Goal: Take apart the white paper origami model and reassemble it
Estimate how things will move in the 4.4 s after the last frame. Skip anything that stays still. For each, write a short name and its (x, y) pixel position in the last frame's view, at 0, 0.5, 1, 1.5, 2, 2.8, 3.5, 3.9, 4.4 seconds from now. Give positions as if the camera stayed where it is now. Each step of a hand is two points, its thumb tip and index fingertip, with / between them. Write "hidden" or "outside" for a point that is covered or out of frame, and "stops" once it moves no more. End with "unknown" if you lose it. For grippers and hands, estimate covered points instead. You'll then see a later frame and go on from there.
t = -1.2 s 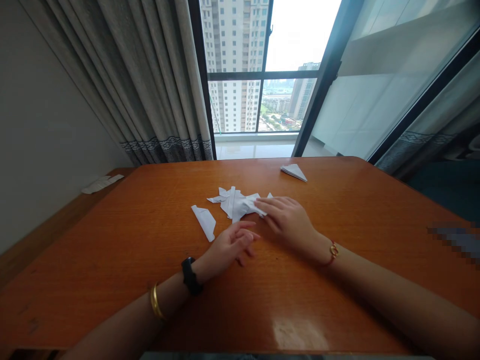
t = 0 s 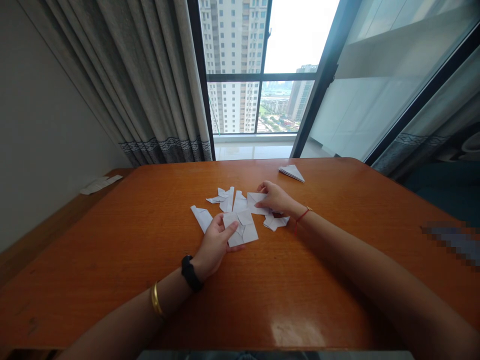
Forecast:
square folded white paper: (257, 203) (254, 223) (247, 226) (247, 226) (246, 224) (252, 226) (253, 227) (253, 228) (249, 223)
left hand: (239, 220)/(234, 217) (235, 217)/(236, 215) (242, 222)/(240, 214) (238, 219)/(238, 219) (240, 221)/(236, 223) (241, 223)/(240, 216) (243, 223)/(242, 217) (247, 228)/(244, 215) (248, 232)/(247, 224)
right hand: (257, 204)/(259, 192) (258, 214)/(259, 204) (251, 221)/(257, 206) (255, 221)/(255, 222) (255, 224)/(259, 221) (254, 224)/(255, 221) (255, 223)/(256, 222) (257, 218)/(254, 218) (254, 225)/(253, 228)

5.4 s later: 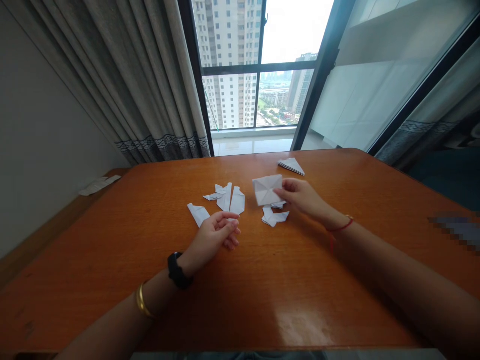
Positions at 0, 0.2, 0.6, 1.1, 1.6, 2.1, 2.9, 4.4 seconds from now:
square folded white paper: (268, 190) (300, 183) (296, 184) (295, 181) (300, 182) stops
white paper butterfly: (278, 205) (278, 205) (278, 205) (278, 205) (276, 201) (271, 211) (261, 223) (246, 215)
white paper butterfly: (274, 217) (274, 217) (274, 217) (274, 217) (274, 217) (267, 219) (259, 230) hidden
white paper butterfly: (215, 193) (215, 193) (215, 193) (215, 193) (215, 193) (215, 193) (217, 193) (235, 224)
left hand: (241, 222)/(239, 219) (244, 225)/(241, 227) (245, 228)/(243, 230) (245, 230)/(242, 230) (245, 231)/(243, 231) (246, 231)/(242, 231) (224, 212)/(223, 200) (248, 230)/(242, 222)
right hand: (274, 193)/(275, 195) (303, 181)/(302, 183) (301, 182)/(309, 175) (294, 187)/(287, 186) (277, 202)/(279, 195) (267, 223)/(272, 208) (257, 237)/(255, 221) (249, 222)/(253, 218)

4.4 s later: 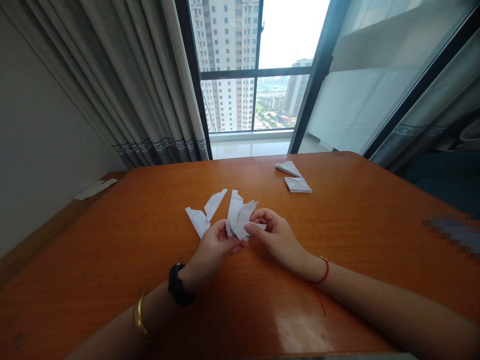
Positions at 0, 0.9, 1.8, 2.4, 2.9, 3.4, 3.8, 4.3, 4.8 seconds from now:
white paper butterfly: (245, 221) (245, 228) (244, 237) (243, 230) (245, 232) (244, 233) (242, 226) (301, 204) (307, 210)
left hand: (247, 234)/(241, 226) (243, 234)/(240, 221) (244, 248)/(249, 228) (246, 245)/(245, 224) (240, 235)/(240, 233) (244, 238)/(242, 235) (247, 238)/(242, 238) (244, 232)/(244, 230) (246, 238)/(247, 237)
right hand: (248, 226)/(252, 222) (248, 232)/(252, 231) (251, 232)/(249, 235) (247, 229)/(249, 230) (252, 236)/(246, 230) (251, 234)/(247, 232) (246, 233)/(250, 224) (303, 206)/(307, 203) (311, 212)/(307, 204)

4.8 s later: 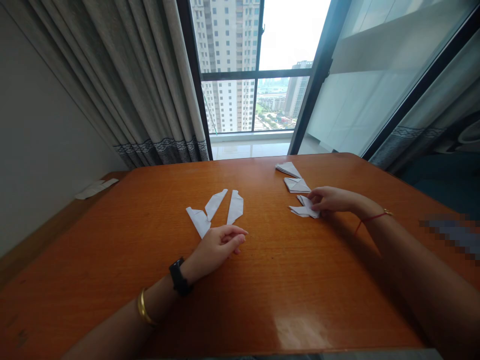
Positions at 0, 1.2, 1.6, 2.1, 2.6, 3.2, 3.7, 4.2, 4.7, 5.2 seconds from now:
white paper boat: (235, 206) (244, 227) (238, 246) (238, 246) (238, 246) (238, 246) hidden hidden hidden hidden
white paper boat: (215, 204) (220, 204) (246, 216) (251, 240) (250, 239) (250, 240) (253, 244) (252, 245) hidden hidden
white paper boat: (199, 221) (199, 221) (199, 221) (199, 221) (201, 224) (206, 225) (250, 234) (249, 231) (252, 240) (251, 241)
left hand: (246, 237)/(247, 236) (218, 219)/(220, 216) (221, 210)/(218, 204) (216, 216)/(214, 213) (203, 215)/(190, 212) (209, 221)/(202, 220) (237, 237)/(240, 232) (234, 229)/(236, 217) (234, 231)/(232, 223) (237, 242)/(235, 235)
right hand: (310, 211)/(306, 204) (248, 234)/(255, 222) (263, 211)/(267, 192) (268, 229)/(267, 228) (266, 224)/(267, 223) (264, 225)/(264, 226) (261, 224)/(260, 228) (265, 217)/(268, 225) (272, 227)/(278, 234) (269, 245)/(269, 233)

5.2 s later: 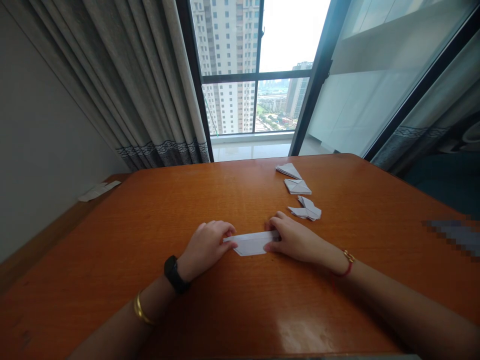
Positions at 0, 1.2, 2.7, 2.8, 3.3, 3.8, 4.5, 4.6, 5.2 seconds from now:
white paper boat: (251, 243) (246, 232) (313, 246) (326, 243) (327, 239) stops
left hand: (237, 244)/(235, 237) (238, 239)/(243, 232) (240, 243)/(247, 230) (241, 244)/(247, 233) (241, 246)/(245, 241) (240, 247)/(222, 254) (244, 259)/(226, 264) (245, 261)/(227, 264) (248, 258)/(229, 264)
right hand: (269, 246)/(269, 234) (257, 236)/(254, 231) (316, 235)/(315, 240) (330, 233)/(328, 239) (324, 226)/(325, 227) (257, 269)/(272, 280) (255, 269)/(275, 273) (254, 268)/(274, 272) (249, 259)/(275, 259)

